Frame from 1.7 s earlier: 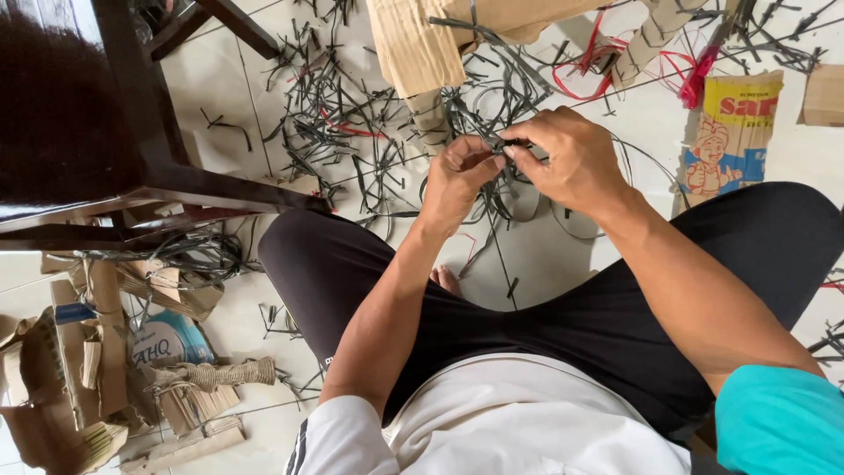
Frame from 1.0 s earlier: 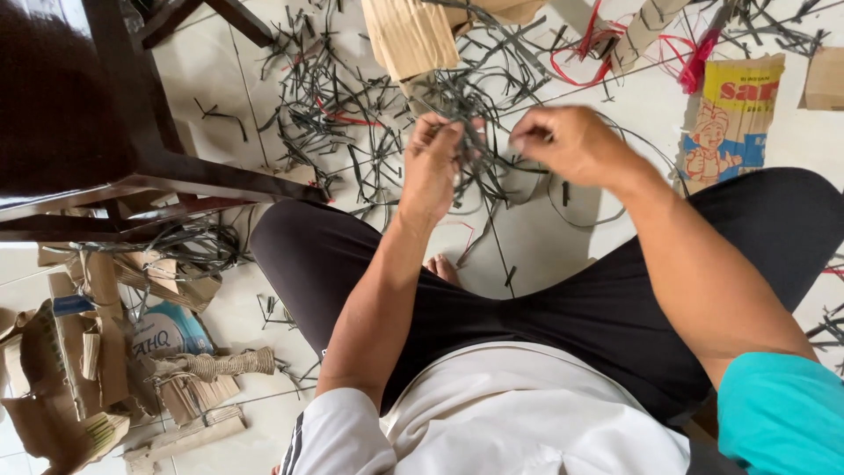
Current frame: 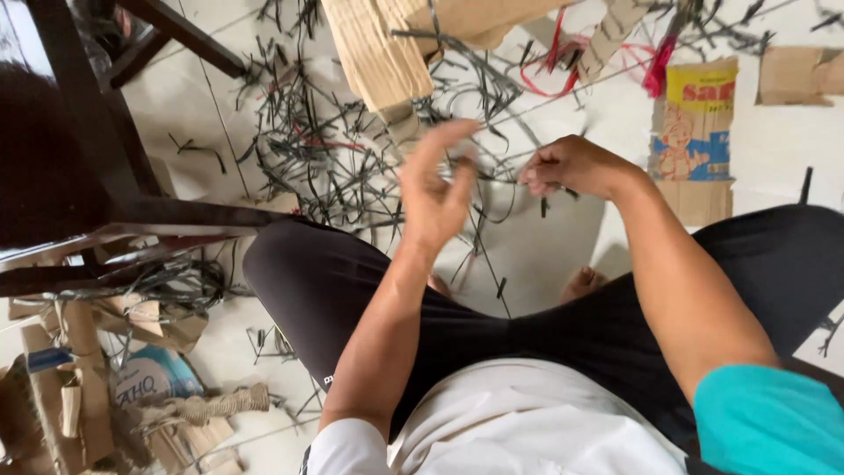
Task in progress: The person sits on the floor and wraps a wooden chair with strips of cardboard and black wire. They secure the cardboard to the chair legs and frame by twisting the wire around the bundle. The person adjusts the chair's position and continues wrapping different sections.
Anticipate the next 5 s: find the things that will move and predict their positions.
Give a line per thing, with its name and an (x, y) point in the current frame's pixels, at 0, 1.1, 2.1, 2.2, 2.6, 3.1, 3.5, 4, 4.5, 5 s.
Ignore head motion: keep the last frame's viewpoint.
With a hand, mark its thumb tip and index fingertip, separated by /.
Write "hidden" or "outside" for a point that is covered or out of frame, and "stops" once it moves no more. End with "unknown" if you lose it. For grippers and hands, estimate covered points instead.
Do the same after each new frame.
black tying strip: (508, 182) outside outside outside outside (471, 5) (474, 16) (434, 25) (422, 31) (456, 7)
left hand: (465, 155)/(478, 122) (435, 40)/(427, 49) (264, 16)/(272, 18) (260, 5)/outside (342, 69)/(352, 56) (324, 53)/(326, 48) (367, 72)/(367, 70) (376, 79)/(384, 75) (378, 73)/(388, 75) (394, 117)/(392, 122)
right hand: (532, 175)/(529, 183) outside outside outside outside (616, 5)/(611, 38) (616, 9)/(605, 35) (539, 81)/(532, 74) (468, 117)/(469, 126) (582, 31)/(579, 34)

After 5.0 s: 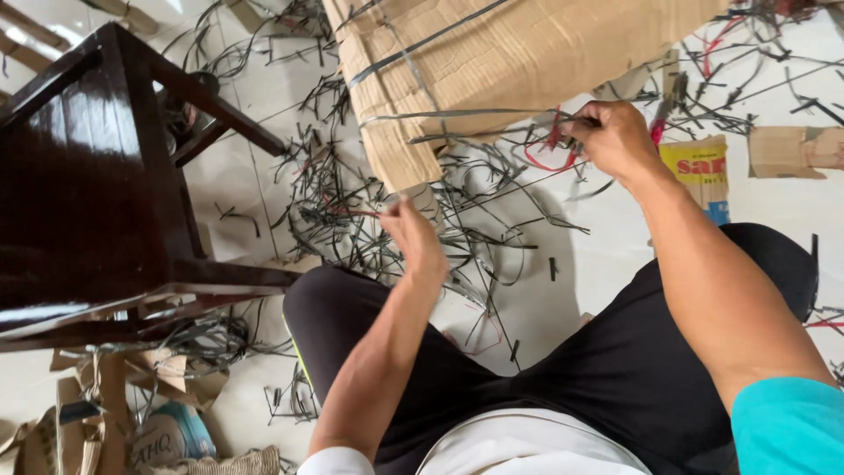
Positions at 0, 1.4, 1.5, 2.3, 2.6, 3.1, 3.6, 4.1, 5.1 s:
cardboard-wrapped wooden chair: (501, 59) (501, 59) (501, 59) (493, 62) (469, 95) stops
black tying strip: (462, 113) (496, 116) (495, 111) (500, 91) (479, 118) (494, 122) (493, 122) (497, 118) (603, 179)
left hand: (409, 199)/(408, 201) (525, 120)/(531, 122) (526, 121)/(530, 121) (504, 147)/(514, 146) (481, 171)/(488, 161) (500, 169)/(500, 163) (549, 155)/(557, 159) (573, 162)/(578, 171) (614, 204)/(619, 176)
right hand: (568, 130)/(566, 132) (687, 78)/(682, 67) (705, 62)/(701, 44) (706, 6)/(704, 15) (671, 68)/(670, 65) (731, 90)/(727, 95) (692, 102)/(693, 109) (684, 102)/(682, 115) (687, 182)/(693, 196)

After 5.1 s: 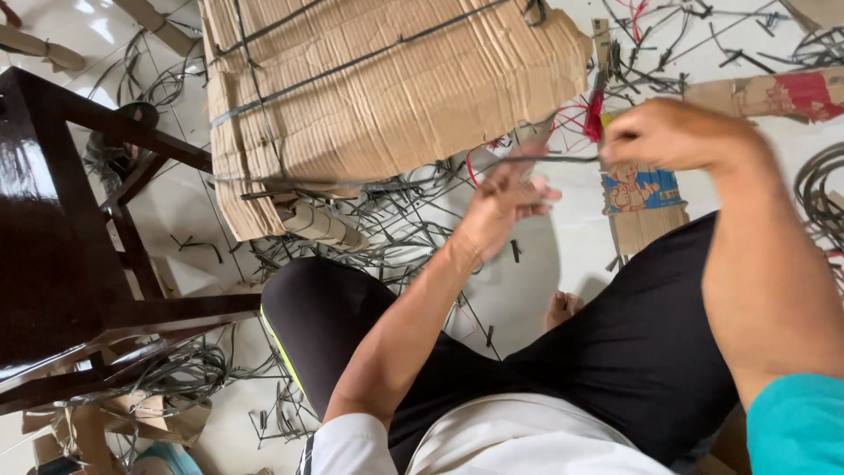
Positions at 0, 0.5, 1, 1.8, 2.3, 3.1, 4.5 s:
cardboard-wrapped wooden chair: (385, 99) (385, 99) (385, 99) (396, 44) (305, 4) outside outside
black tying strip: (527, 160) (528, 206) (571, 245) (554, 177) (520, 135) (507, 62) outside
left hand: (538, 184)/(542, 155) (541, 214)/(549, 233) (482, 225)/(476, 229) (317, 202)/(294, 201) (233, 150)/(221, 157) (176, 68)/(164, 80) (194, 43)/(185, 46)
right hand: (606, 152)/(616, 165) (532, 195)/(514, 175) (571, 151)/(580, 132) (515, 119)/(543, 117) (465, 2)/outside outside outside

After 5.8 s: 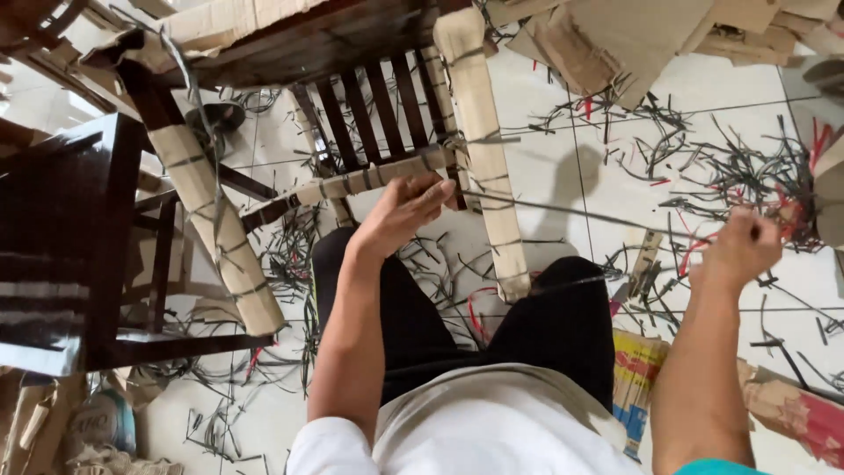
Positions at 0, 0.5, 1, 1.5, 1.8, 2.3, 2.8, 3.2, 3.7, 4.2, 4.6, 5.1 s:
black tying strip: (587, 215) (506, 172) (491, 142) (474, 134) (466, 110) (464, 110) (458, 97) (462, 106) (466, 118) (463, 107) (460, 102) (454, 97)
left hand: (453, 185)/(448, 210) (485, 158)/(488, 176) (454, 111)/(469, 114) (442, 107)/(450, 106) (454, 96)/(461, 97) (460, 110)/(466, 113) (464, 109)/(466, 111) (453, 131)/(448, 118) (458, 105)/(460, 124) (453, 101)/(457, 106) (453, 104)/(445, 105) (453, 105)/(432, 102)
right hand: (737, 212)/(734, 208) (525, 170)/(517, 184) (507, 106)/(493, 123) (519, 97)/(502, 100) (472, 129)/(473, 127) (466, 123)/(473, 121) (457, 95)/(462, 94) (474, 76)/(478, 86) (477, 119)/(483, 126) (482, 105)/(476, 100) (479, 95)/(469, 88) (472, 88)/(457, 76)

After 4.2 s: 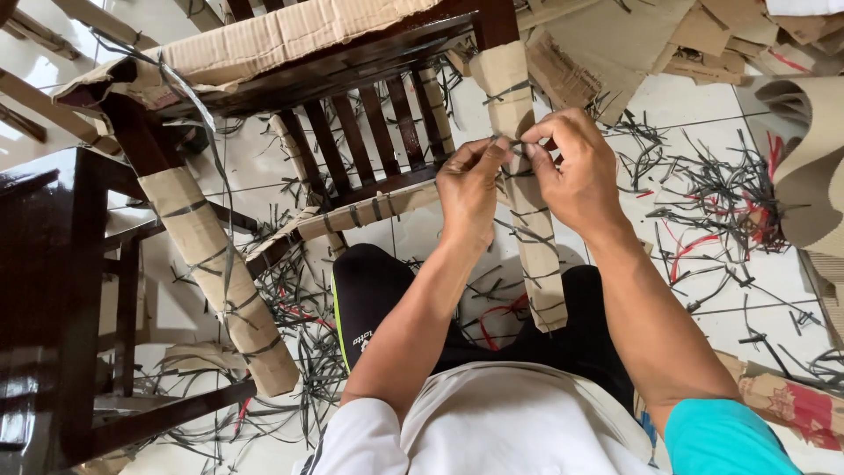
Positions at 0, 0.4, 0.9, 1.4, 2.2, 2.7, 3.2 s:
black tying strip: (516, 145) (515, 140) (507, 135) (519, 137) (505, 166) (524, 146) (530, 133)
left hand: (507, 140)/(508, 144) (504, 142)/(494, 143) (503, 143)/(475, 139) (506, 145)/(494, 133) (492, 162)/(498, 168) (508, 136)/(520, 148) (523, 119)/(533, 121)
right hand: (534, 142)/(531, 139) (539, 135)/(528, 128) (535, 128)/(518, 116) (537, 122)/(541, 135) (515, 124)/(514, 141) (556, 101)/(554, 123) (552, 101)/(547, 124)

